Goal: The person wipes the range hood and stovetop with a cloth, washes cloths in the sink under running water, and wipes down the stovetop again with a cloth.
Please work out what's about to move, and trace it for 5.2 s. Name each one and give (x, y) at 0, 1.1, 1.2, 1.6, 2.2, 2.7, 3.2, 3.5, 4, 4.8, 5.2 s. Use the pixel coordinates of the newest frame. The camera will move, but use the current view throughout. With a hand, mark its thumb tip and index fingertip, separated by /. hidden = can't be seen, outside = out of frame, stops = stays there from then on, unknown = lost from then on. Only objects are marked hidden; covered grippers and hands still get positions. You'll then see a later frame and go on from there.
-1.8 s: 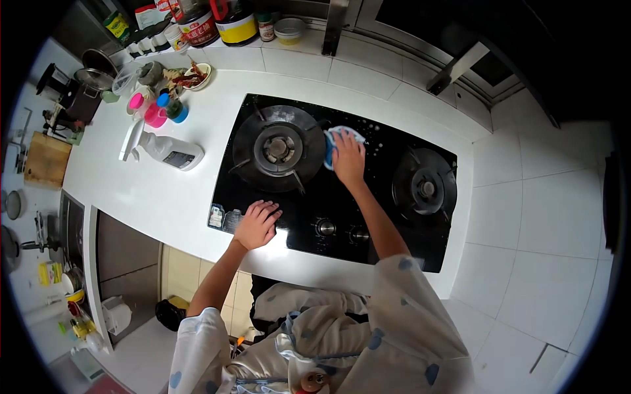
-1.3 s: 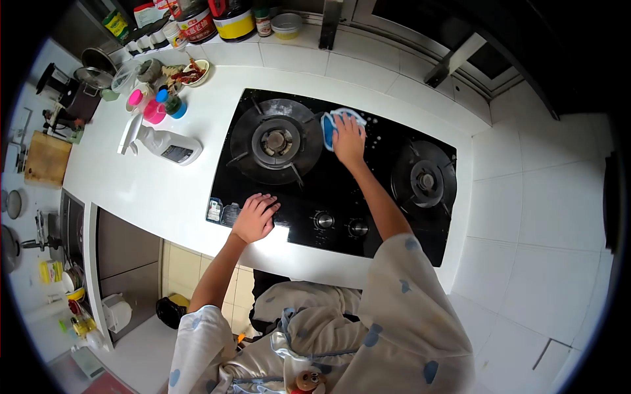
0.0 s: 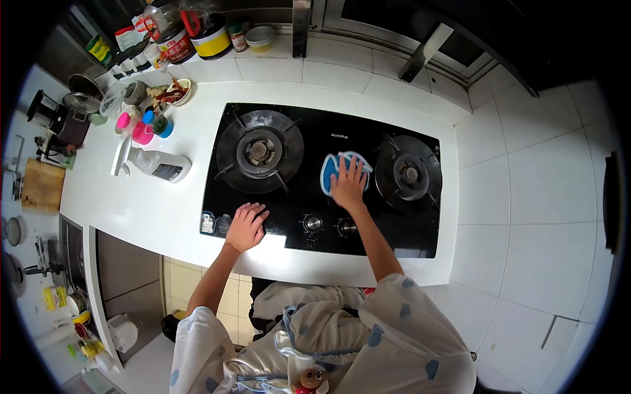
blue and white cleaning cloth: (343, 173) (341, 211) (342, 213) (333, 215) (313, 212) (314, 244) (315, 246) (325, 227) (329, 207) (396, 223) (401, 224)
right hand: (332, 177)/(343, 157) (329, 222)/(327, 208) (329, 225)/(327, 215) (331, 218)/(330, 201) (314, 205)/(324, 195) (312, 247)/(320, 237) (314, 251)/(319, 235) (327, 227)/(335, 218) (333, 204)/(332, 195) (393, 226)/(401, 215) (399, 229)/(408, 218)

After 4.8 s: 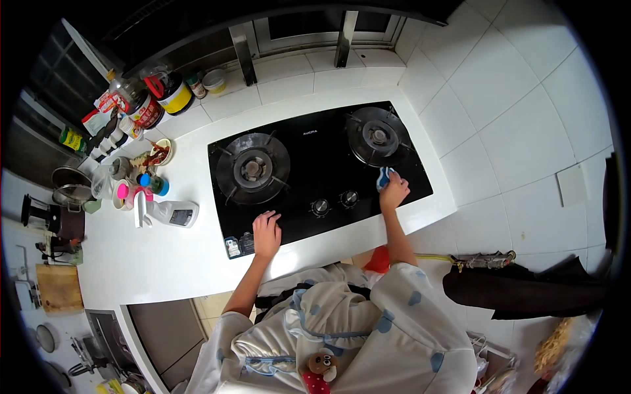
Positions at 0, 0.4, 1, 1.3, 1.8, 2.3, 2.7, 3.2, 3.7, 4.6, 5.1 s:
blue and white cleaning cloth: (385, 178) (391, 178) (342, 165) (349, 162) (354, 205) (354, 203) (337, 223) (287, 223) (304, 231) (419, 170) (415, 152)
left hand: (277, 225)/(279, 215) (311, 226)/(317, 211) (319, 233)/(325, 210) (318, 234)/(324, 210) (318, 233)/(325, 210) (319, 239)/(324, 217) (297, 245)/(301, 231) (246, 245)/(248, 234) (266, 233)/(271, 226) (388, 223)/(394, 217) (392, 208)/(398, 196)
right hand: (385, 182)/(387, 170) (391, 182)/(394, 170) (335, 165)/(330, 153) (338, 153)/(341, 149) (346, 197)/(347, 186) (361, 191)/(368, 191) (333, 221)/(338, 215) (279, 218)/(281, 211) (299, 237)/(295, 222) (416, 171)/(424, 163) (414, 155)/(415, 143)

